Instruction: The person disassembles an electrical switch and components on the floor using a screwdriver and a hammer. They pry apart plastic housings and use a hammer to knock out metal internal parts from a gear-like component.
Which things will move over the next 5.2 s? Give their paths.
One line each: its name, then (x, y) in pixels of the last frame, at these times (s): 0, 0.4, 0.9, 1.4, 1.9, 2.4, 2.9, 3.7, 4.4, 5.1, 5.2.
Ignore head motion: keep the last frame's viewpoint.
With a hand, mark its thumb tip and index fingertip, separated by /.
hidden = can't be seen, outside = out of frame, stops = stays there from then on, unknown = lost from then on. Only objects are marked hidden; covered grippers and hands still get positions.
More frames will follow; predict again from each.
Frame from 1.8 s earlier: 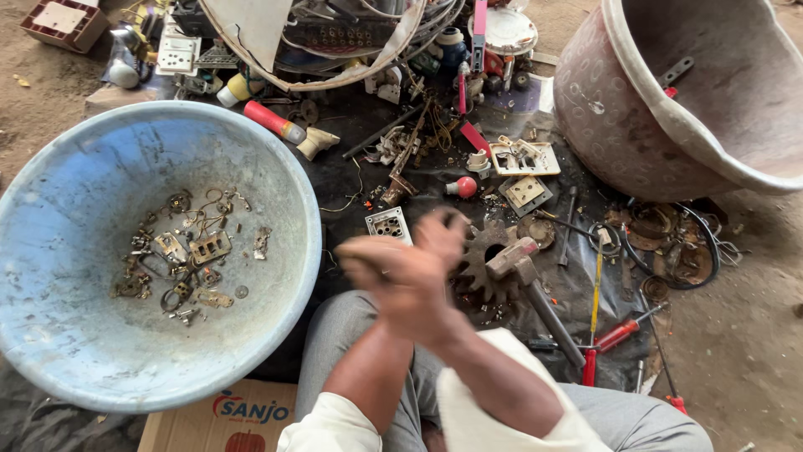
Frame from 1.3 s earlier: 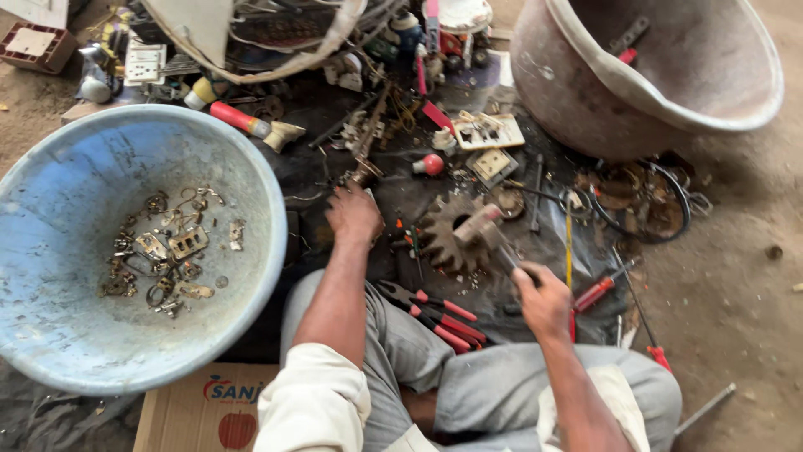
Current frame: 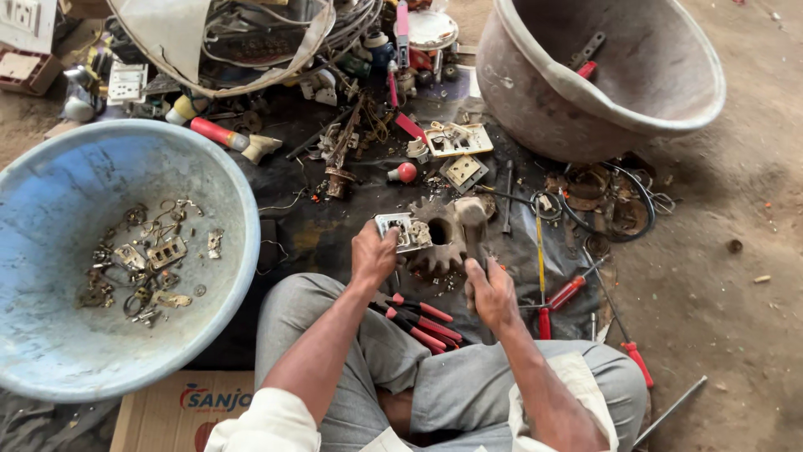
metal hammer: (473, 239) (465, 238) (460, 246) (460, 248) (467, 250) (470, 246) (484, 247) (452, 230) (478, 245) (460, 235) (466, 230)
right hand: (466, 260)/(466, 272) (457, 257)/(462, 268) (456, 275)/(464, 277) (456, 273)/(460, 271) (456, 275)/(460, 278) (456, 268)/(460, 273) (469, 269)/(462, 266) (447, 246)/(462, 258) (481, 260)/(462, 277) (458, 258)/(464, 275) (465, 258)/(463, 273)

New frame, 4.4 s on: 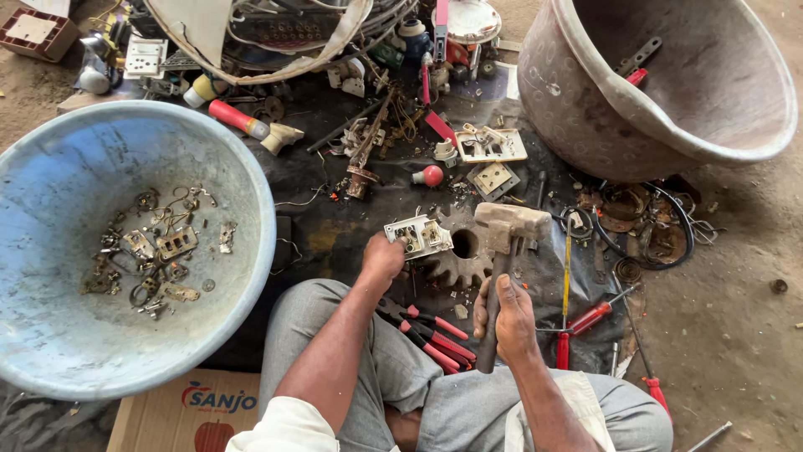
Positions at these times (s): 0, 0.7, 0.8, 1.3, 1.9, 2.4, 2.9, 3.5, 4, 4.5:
metal hammer: (503, 261) (482, 246) (490, 242) (521, 274) (503, 269) (493, 275) (485, 276) stops
white switch and socket plate: (418, 236) (431, 236) (432, 235) (438, 236) (443, 234) (434, 197) (428, 194) hidden hidden hidden
left hand: (409, 232)/(400, 233) (420, 234)/(402, 231) (422, 237)/(405, 233) (416, 245)/(421, 237) (438, 268)/(425, 220) (437, 233)/(423, 213) (421, 196)/(403, 167) (227, 126)/(225, 132) (421, 209)/(407, 197) (426, 223)/(414, 215)
right hand: (506, 278)/(483, 293) (480, 271)/(483, 288) (489, 274)/(483, 287) (511, 276)/(499, 289) (488, 274)/(481, 287) (464, 271)/(469, 289) (450, 289)/(460, 306) (447, 285)/(458, 305) (468, 305)/(488, 298) (492, 156)/(503, 145)

